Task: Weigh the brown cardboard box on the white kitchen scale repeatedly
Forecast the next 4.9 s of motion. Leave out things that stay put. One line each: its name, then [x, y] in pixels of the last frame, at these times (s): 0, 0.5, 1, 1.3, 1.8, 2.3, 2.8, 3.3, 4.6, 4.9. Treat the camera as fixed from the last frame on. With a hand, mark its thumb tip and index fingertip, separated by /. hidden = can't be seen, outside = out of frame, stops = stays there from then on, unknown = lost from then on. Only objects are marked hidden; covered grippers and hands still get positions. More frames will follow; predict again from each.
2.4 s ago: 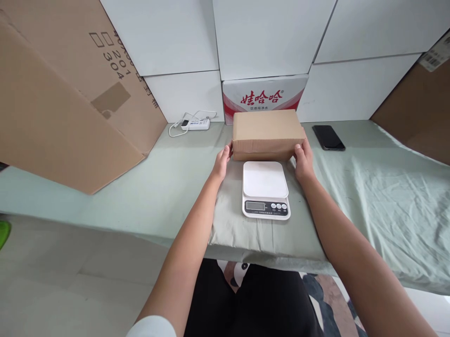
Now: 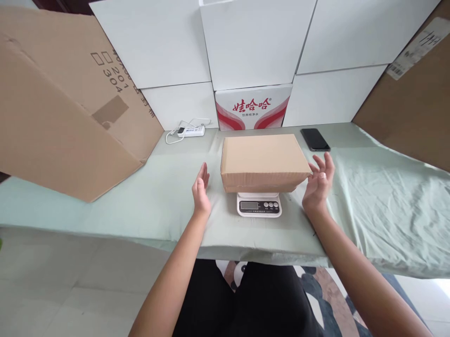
small brown cardboard box: [264, 163] [264, 163] [268, 143] [259, 137] [258, 142] [258, 143] [258, 143] [258, 143] [265, 150] [269, 161]
left hand: [198, 175]/[205, 162] [207, 180]/[218, 166] [211, 165]/[225, 152] [224, 149]/[233, 145] [224, 150]/[232, 147] [182, 144]/[194, 139] [189, 146]/[200, 141] [219, 149]/[225, 144] [220, 182]/[224, 158] [220, 191]/[227, 168]
right hand: [318, 174]/[322, 153] [307, 178]/[306, 157] [306, 163]/[312, 134] [282, 146]/[290, 123] [278, 148]/[285, 130] [317, 141]/[323, 134] [306, 142]/[307, 135] [291, 144]/[292, 133] [292, 173]/[307, 144] [297, 184]/[311, 157]

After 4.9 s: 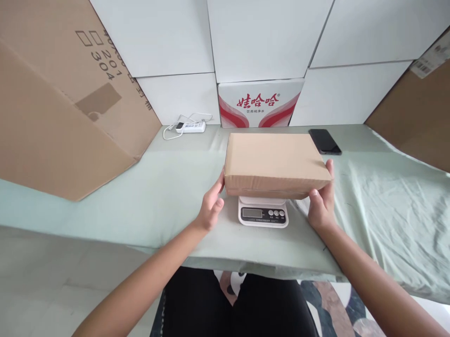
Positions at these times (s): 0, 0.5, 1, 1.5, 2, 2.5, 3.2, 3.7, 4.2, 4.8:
small brown cardboard box: [275, 165] [273, 167] [274, 167] [274, 166] [274, 166] [274, 166] [280, 138] [263, 143] stops
left hand: [220, 198]/[228, 171] [220, 196]/[227, 171] [221, 199]/[227, 172] [203, 187]/[210, 165] [206, 189]/[212, 166] [212, 190]/[220, 169] [219, 167]/[234, 152] [224, 150]/[235, 146] [218, 146]/[225, 142] [197, 143]/[205, 137]
right hand: [307, 193]/[324, 162] [305, 191]/[318, 161] [306, 191]/[319, 162] [339, 183]/[340, 158] [329, 187]/[330, 160] [318, 190]/[322, 162] [316, 165]/[328, 133] [287, 149]/[296, 130] [294, 149]/[301, 133] [309, 147]/[314, 136]

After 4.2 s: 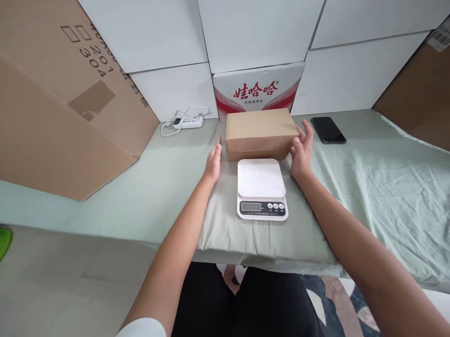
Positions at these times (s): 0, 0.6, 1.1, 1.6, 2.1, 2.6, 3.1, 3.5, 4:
small brown cardboard box: [260, 135] [260, 135] [260, 135] [261, 132] [266, 127] [271, 156] stops
left hand: [215, 140]/[222, 136] [193, 138]/[202, 132] [217, 143]/[222, 138] [226, 145]/[232, 139] [223, 158]/[226, 137] [217, 189]/[228, 166] [183, 179]/[186, 156] [205, 182]/[216, 162] [208, 185]/[221, 166]
right hand: [294, 138]/[301, 122] [311, 136]/[316, 124] [297, 139]/[301, 125] [285, 143]/[295, 123] [293, 159]/[315, 120] [307, 185]/[319, 154] [336, 170]/[342, 149] [321, 176]/[324, 151] [324, 174]/[326, 149]

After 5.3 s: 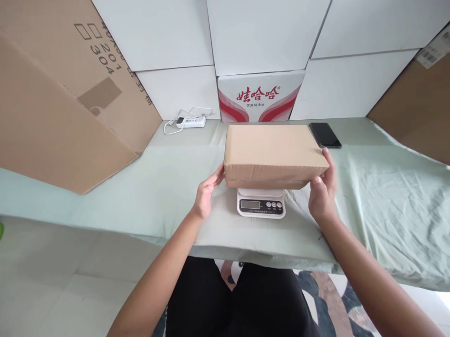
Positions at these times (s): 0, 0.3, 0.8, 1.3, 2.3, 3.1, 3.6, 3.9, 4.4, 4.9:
small brown cardboard box: [274, 156] [281, 123] [266, 133] [266, 136] [266, 138] [267, 137] [268, 133] [270, 132] [278, 140] [274, 160]
left hand: [214, 182]/[227, 166] [222, 153]/[231, 142] [229, 148]/[234, 141] [232, 148]/[235, 141] [223, 147]/[226, 139] [233, 150]/[237, 142] [233, 149]/[238, 140] [234, 148]/[237, 140] [230, 173]/[231, 148] [227, 187]/[231, 164]

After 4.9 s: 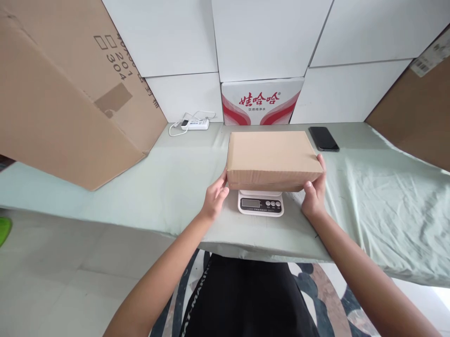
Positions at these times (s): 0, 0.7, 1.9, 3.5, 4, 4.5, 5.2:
small brown cardboard box: [273, 161] [273, 161] [273, 161] [272, 153] [264, 132] [262, 140] [263, 139]
left hand: [228, 185]/[232, 165] [216, 180]/[217, 159] [219, 179]/[220, 159] [221, 173]/[232, 157] [228, 145]/[234, 139] [231, 145]/[237, 141] [205, 142]/[210, 138]
right hand: [301, 184]/[312, 155] [322, 177]/[329, 152] [323, 170]/[326, 151] unknown

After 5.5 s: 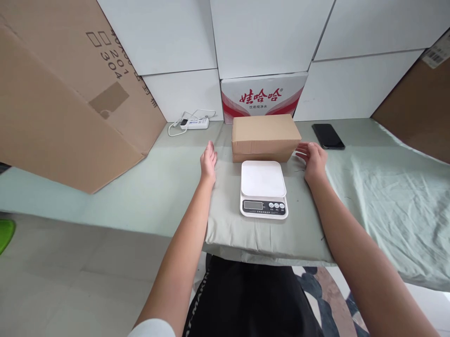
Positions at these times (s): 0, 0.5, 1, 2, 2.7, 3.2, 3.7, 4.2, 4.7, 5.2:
small brown cardboard box: [266, 138] [266, 138] [266, 138] [266, 138] [266, 138] [266, 139] [267, 129] [273, 153] [274, 158] [274, 158]
left hand: [206, 143]/[211, 138] [211, 143]/[215, 138] [216, 144]/[220, 140] [230, 147]/[236, 142] [230, 147]/[236, 142] [231, 147]/[236, 142] [229, 147]/[232, 139] [224, 182]/[232, 164] stops
right hand: [309, 140]/[299, 146] [306, 140]/[297, 148] [305, 141]/[297, 144] [292, 147]/[293, 134] [292, 148]/[294, 134] [292, 147]/[294, 134] [296, 148]/[299, 127] [305, 181]/[317, 152] [309, 179]/[317, 156] [315, 179]/[318, 155]

